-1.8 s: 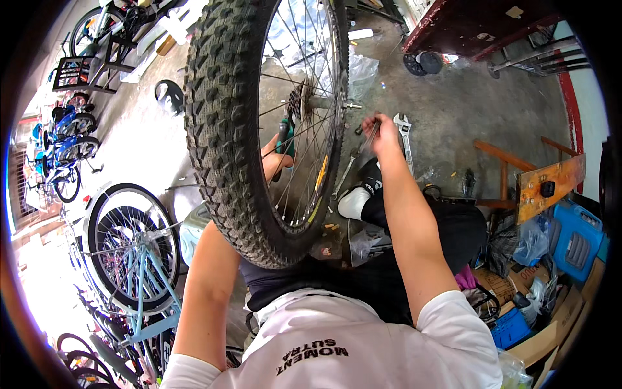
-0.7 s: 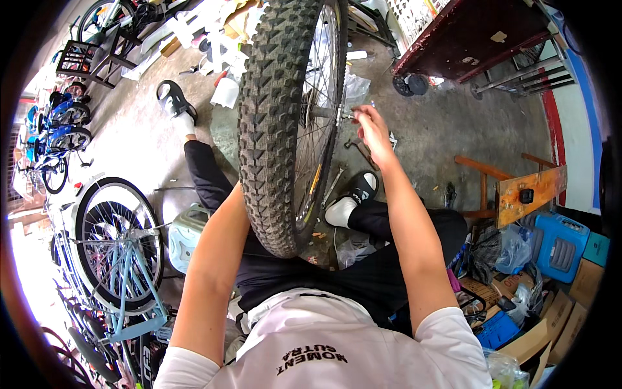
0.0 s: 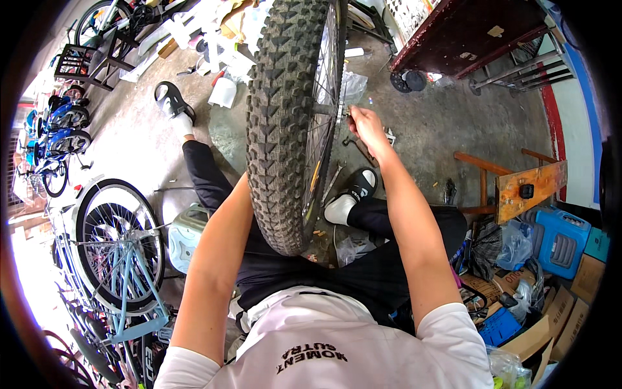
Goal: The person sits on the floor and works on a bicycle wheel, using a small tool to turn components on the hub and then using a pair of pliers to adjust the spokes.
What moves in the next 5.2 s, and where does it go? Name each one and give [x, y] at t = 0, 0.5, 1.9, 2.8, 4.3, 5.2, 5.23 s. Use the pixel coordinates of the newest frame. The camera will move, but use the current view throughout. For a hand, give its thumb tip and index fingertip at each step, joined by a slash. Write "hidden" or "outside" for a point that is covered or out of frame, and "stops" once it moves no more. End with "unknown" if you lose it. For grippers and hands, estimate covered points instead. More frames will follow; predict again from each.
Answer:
bicycle wheel with knobby tire: [294, 122] [304, 122] [320, 123] [314, 126] [315, 134] [319, 129] [317, 128]
left hand: [298, 151]/[302, 137] [304, 148]/[308, 137] [301, 158]/[302, 143] [294, 164]/[295, 149] [299, 162]/[303, 150] [303, 160]/[308, 148] [302, 160]/[307, 148]
right hand: [349, 110]/[347, 122] [352, 108]/[353, 98] [358, 110]/[353, 107] [353, 114]/[354, 123] stops

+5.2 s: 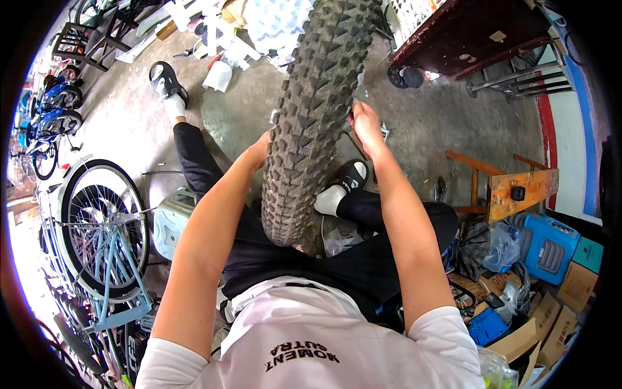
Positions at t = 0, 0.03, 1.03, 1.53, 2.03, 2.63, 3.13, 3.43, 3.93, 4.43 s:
bicycle wheel with knobby tire: [313, 117] [310, 116] [306, 118] [313, 119] [307, 119] [301, 122] [307, 124] [300, 125] [305, 126] hidden
right hand: [354, 102]/[350, 116] [352, 102]/[349, 116] [350, 102]/[346, 115] [355, 101]/[351, 112] [353, 102]/[352, 110] [352, 103]/[349, 113] [350, 109]/[353, 107] [352, 105]/[347, 111] [352, 106]/[349, 110] [377, 110]/[375, 114]

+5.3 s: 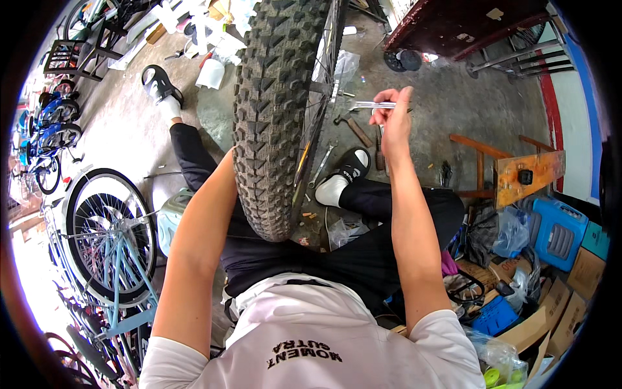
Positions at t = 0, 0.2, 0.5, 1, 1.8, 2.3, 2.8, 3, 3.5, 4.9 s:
small silver wrench: [375, 105] [372, 99] [359, 100] [358, 93] [357, 80] [356, 77] [355, 75] [354, 75] [371, 110] [362, 96]
right hand: [408, 89]/[377, 103] [386, 83]/[371, 96] [355, 91]/[359, 100] [350, 80]/[360, 92] [349, 62]/[356, 81] [349, 56]/[353, 77] [348, 53]/[351, 73] [349, 52]/[352, 72] [363, 78]/[364, 87] [353, 90]/[348, 97]

